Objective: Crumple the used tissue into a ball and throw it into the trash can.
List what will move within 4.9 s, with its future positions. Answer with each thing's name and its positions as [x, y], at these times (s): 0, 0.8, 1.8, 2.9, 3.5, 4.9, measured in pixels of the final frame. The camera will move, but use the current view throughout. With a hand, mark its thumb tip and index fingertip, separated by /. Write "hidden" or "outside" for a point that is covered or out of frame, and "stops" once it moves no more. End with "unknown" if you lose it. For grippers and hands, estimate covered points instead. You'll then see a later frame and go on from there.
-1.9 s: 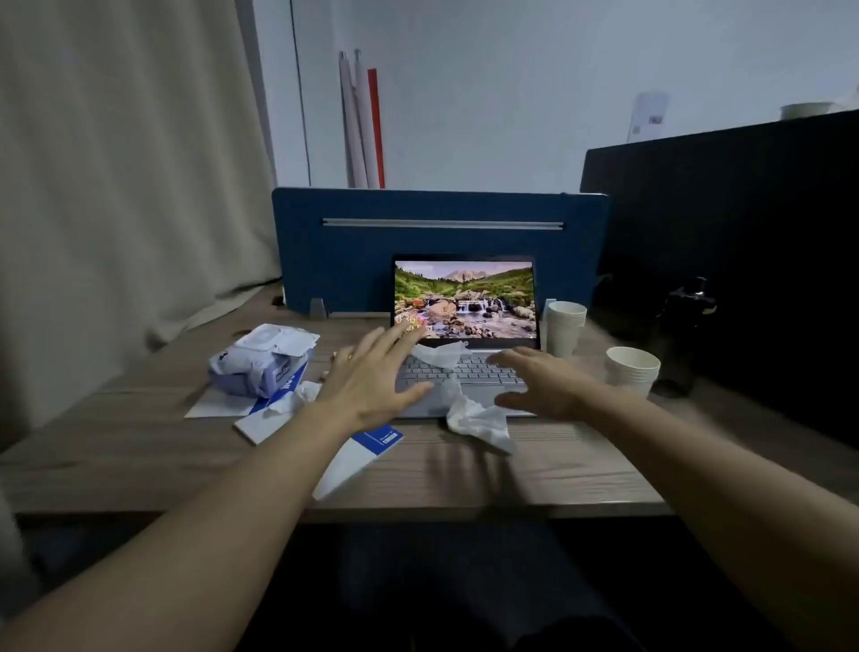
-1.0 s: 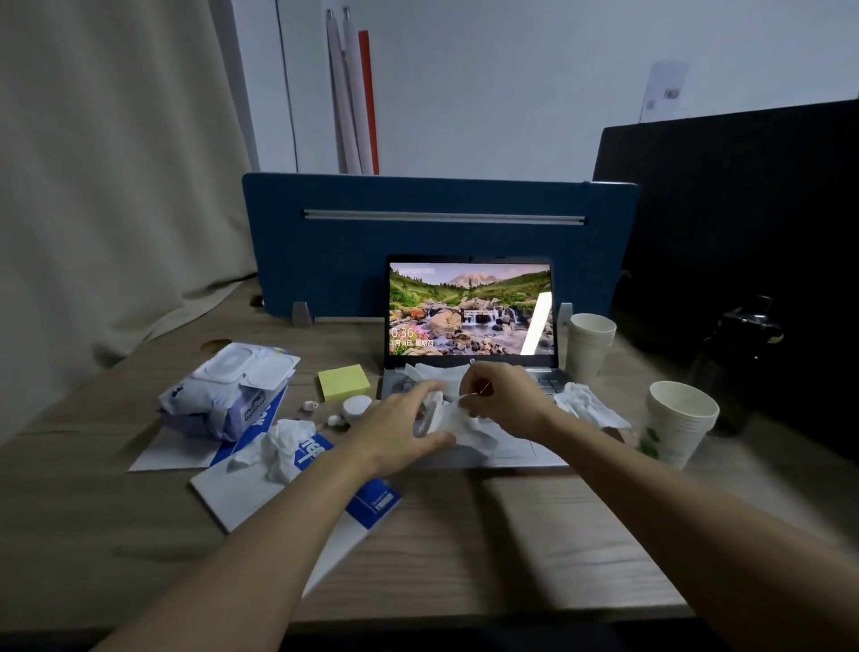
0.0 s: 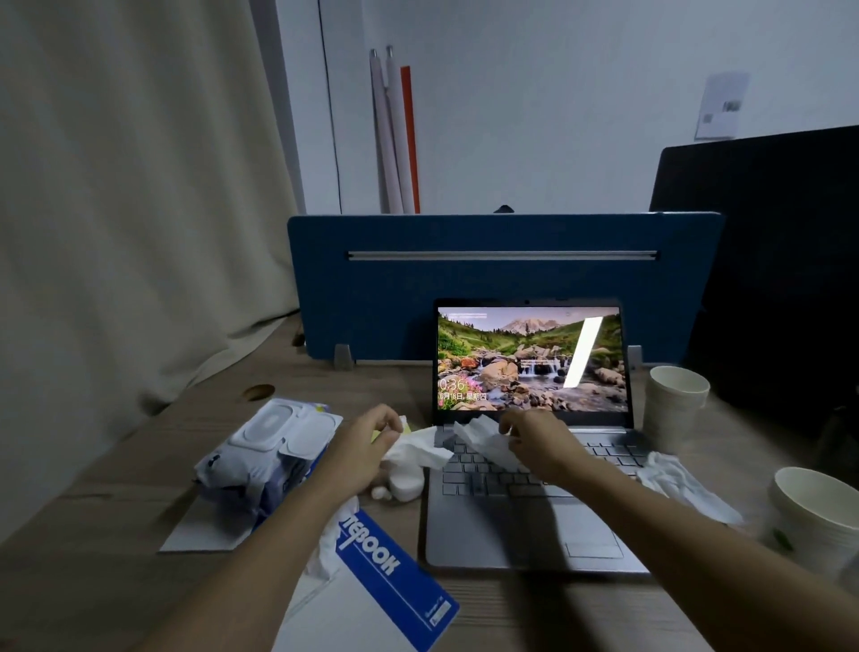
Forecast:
white crumpled tissue: [415, 454] [436, 432] [473, 446] [492, 478] [473, 491] [145, 560]
white crumpled tissue: [489, 440] [478, 414] [485, 448] hidden hidden hidden
white crumpled tissue: [685, 485] [685, 485] [685, 485] [665, 478] [530, 443] hidden
white crumpled tissue: [331, 538] [331, 538] [331, 538] [331, 538] [331, 538] [245, 568]
left hand: [395, 429]/[401, 431] [424, 401]/[415, 418] [463, 430]/[461, 432] [461, 466]/[467, 456] [452, 458]/[450, 466] [96, 544]/[69, 533]
right hand: [517, 438]/[502, 428] [518, 415]/[506, 415] [521, 450]/[510, 447] [679, 503]/[672, 501] [562, 473]/[547, 458] [250, 579]/[247, 532]

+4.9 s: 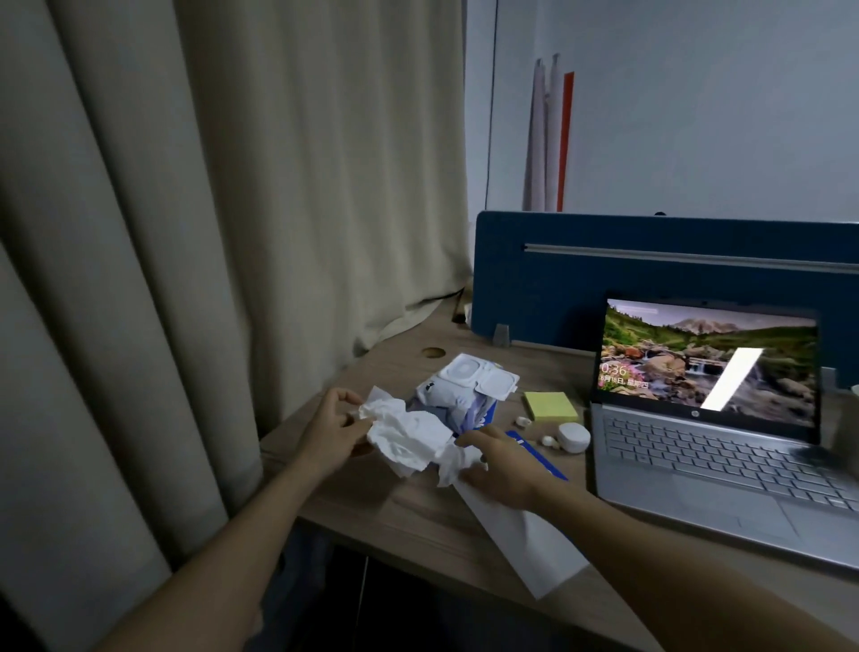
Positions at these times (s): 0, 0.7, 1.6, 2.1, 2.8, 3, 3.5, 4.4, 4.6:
white crumpled tissue: [403, 433] [457, 445] [688, 479] outside outside outside outside outside outside
white crumpled tissue: [456, 461] [510, 442] hidden hidden hidden hidden hidden hidden hidden
left hand: [372, 416]/[360, 404] [414, 427]/[403, 419] [643, 442]/[646, 443] [841, 588]/[807, 525] outside outside outside outside outside
right hand: [459, 470]/[454, 439] [534, 435]/[531, 436] [732, 477]/[701, 464] outside/[849, 558] outside outside outside outside outside

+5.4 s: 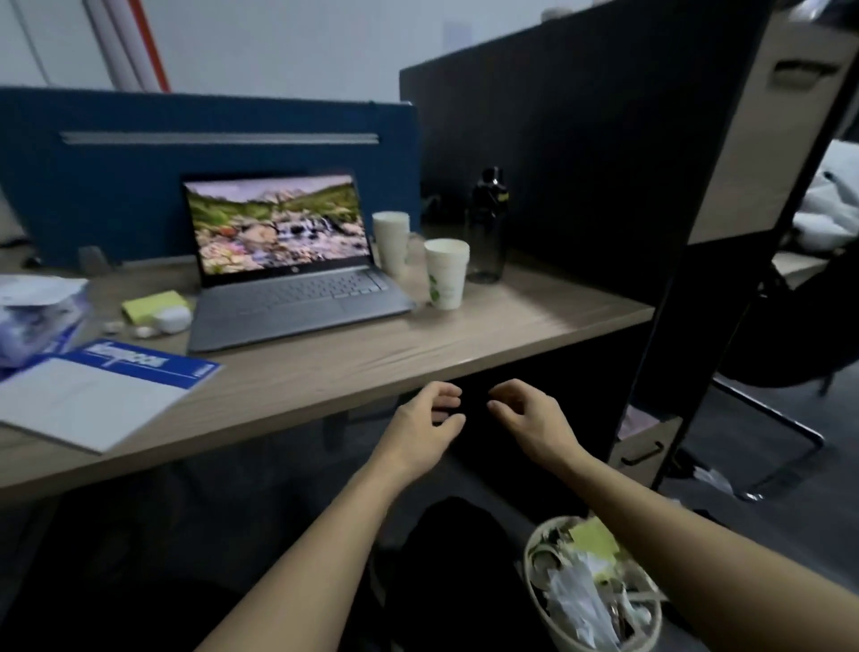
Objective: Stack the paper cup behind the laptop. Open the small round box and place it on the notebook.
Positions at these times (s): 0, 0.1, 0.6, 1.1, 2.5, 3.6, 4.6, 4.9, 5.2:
stack of paper cups with green print: [447, 273] [447, 273] [447, 273] [436, 266] [393, 224] stops
small round white earbud case: [173, 319] [173, 319] [173, 319] [173, 319] [173, 319] [173, 319] [175, 305] [161, 290] [149, 292]
left hand: [461, 416]/[462, 397] [441, 392]/[443, 376] [414, 311]/[410, 291] [433, 285]/[420, 274] [370, 217]/[363, 199] [164, 298]/[167, 274] [181, 308]/[170, 295] [166, 299]/[155, 278] [157, 301]/[146, 283]
right hand: [488, 404]/[490, 397] [481, 377]/[485, 376] [460, 318]/[478, 301] [437, 293]/[443, 275] [392, 218]/[418, 198] [259, 267]/[269, 252] [194, 302]/[190, 299] [172, 288]/[176, 289] [158, 291]/[163, 292]

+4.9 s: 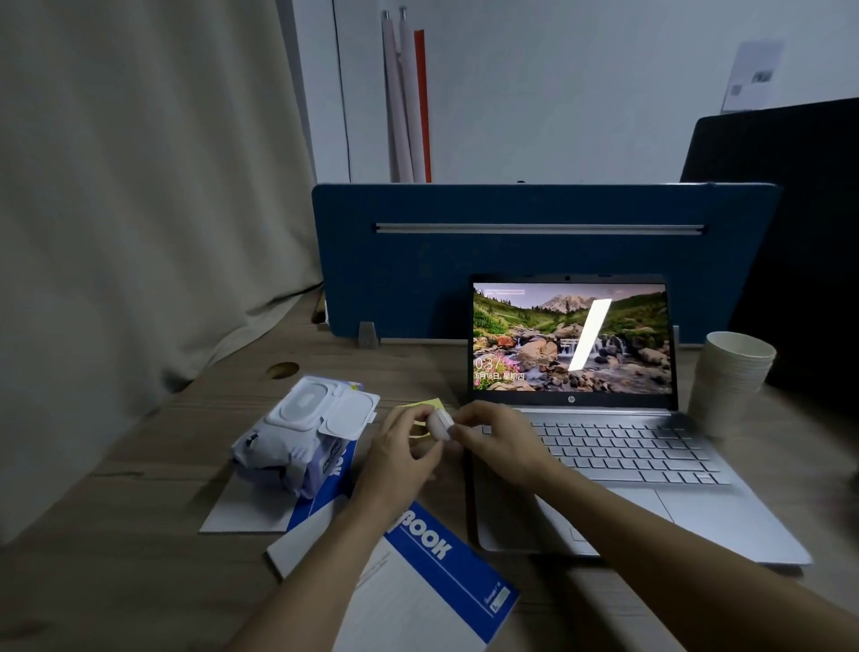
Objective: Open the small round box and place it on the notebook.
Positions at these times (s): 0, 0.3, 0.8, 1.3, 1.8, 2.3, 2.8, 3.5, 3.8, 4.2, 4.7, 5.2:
small round white earbud case: [440, 425] [432, 431] [426, 456] [397, 497] stops
white earbud: [423, 475] [423, 475] [423, 475] [423, 475] [423, 475] [421, 474] [418, 487] [404, 508] hidden hidden hidden hidden
left hand: [444, 438]/[437, 410] [438, 445]/[429, 416] [425, 473]/[417, 441] [388, 529]/[376, 521] [373, 500]/[364, 483] [371, 496]/[371, 473] [362, 494]/[364, 479] [351, 502]/[369, 487] [350, 501]/[367, 485] [348, 494]/[359, 485] [351, 493]/[360, 478] [356, 497]/[360, 481]
right hand: [451, 425]/[451, 420] [440, 432]/[442, 429] [444, 440]/[439, 436] [418, 454]/[410, 456] [450, 458]/[443, 446] [424, 468]/[421, 454] [428, 488]/[432, 481] [410, 497]/[415, 496] [429, 472]/[426, 477] [413, 451]/[410, 445] [402, 442]/[400, 441] [438, 465]/[430, 468]

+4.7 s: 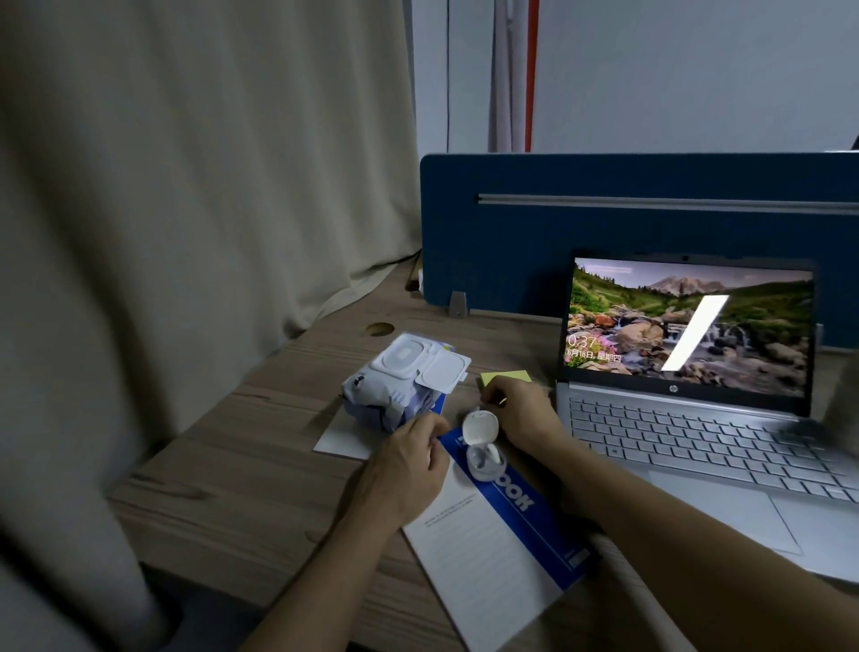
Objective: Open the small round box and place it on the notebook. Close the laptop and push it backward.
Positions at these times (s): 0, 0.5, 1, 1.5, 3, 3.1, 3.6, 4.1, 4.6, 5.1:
small round white earbud case: [483, 450] [483, 450] [483, 450] [483, 450] [482, 459] [482, 458] [502, 433] [512, 432] stops
white earbud: hidden [509, 435] [485, 449] hidden hidden hidden hidden hidden hidden hidden
left hand: [440, 440]/[448, 428] [444, 443]/[449, 430] [440, 444]/[445, 430] [440, 436]/[447, 428] [441, 440]/[454, 427] [440, 440]/[454, 428] [445, 437]/[455, 428] [451, 441]/[455, 434] [552, 411]/[554, 401] [637, 282]/[634, 250]
right hand: [487, 404]/[486, 403] [523, 428]/[515, 430] [489, 445]/[487, 446] [492, 447]/[487, 445] [511, 464]/[491, 433] [491, 463]/[486, 430] [493, 441]/[506, 420] [521, 443]/[535, 417] [639, 414]/[653, 386] [732, 305]/[754, 263]

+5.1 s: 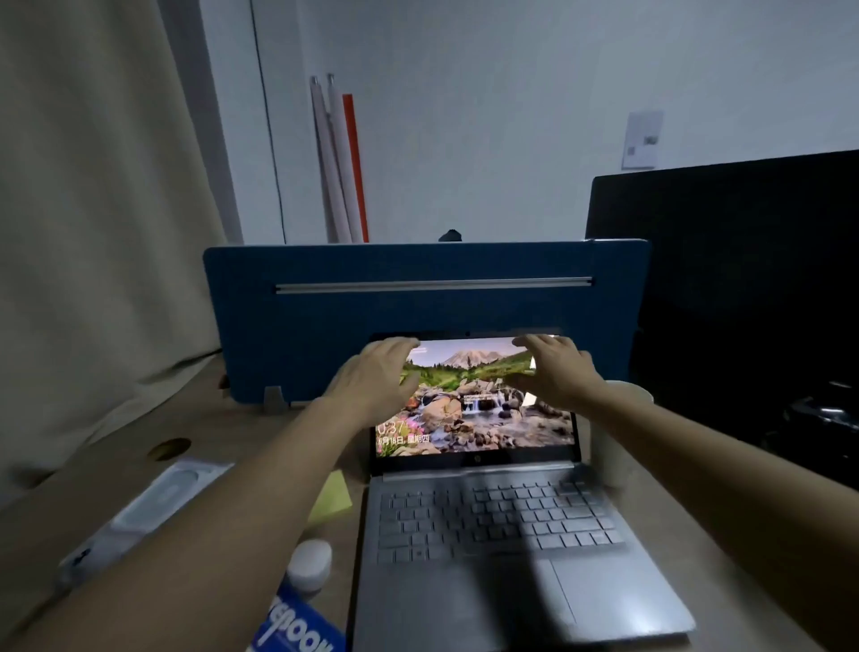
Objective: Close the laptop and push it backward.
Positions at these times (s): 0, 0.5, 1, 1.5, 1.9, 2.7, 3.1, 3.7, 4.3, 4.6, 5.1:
silver HP laptop: [476, 468] [477, 467] [482, 468] [510, 523] [502, 539] [485, 498] [469, 454] [464, 430] stops
left hand: [419, 368]/[416, 336] [428, 343]/[418, 323] [434, 359]/[423, 328] [458, 463]/[437, 447] [458, 600]/[447, 541] [451, 562]/[443, 507] [435, 503]/[433, 458] [429, 470]/[429, 439] [489, 547]/[478, 500] [521, 571]/[502, 516] [557, 522]/[539, 463]
right hand: [502, 376]/[514, 336] [501, 350]/[512, 318] [522, 354]/[535, 325] [570, 454]/[572, 435] [585, 583]/[573, 538] [540, 553]/[537, 508] [515, 492]/[513, 463] [501, 466]/[501, 445] [565, 534]/[581, 496] [628, 550]/[640, 522] [619, 484]/[634, 483]

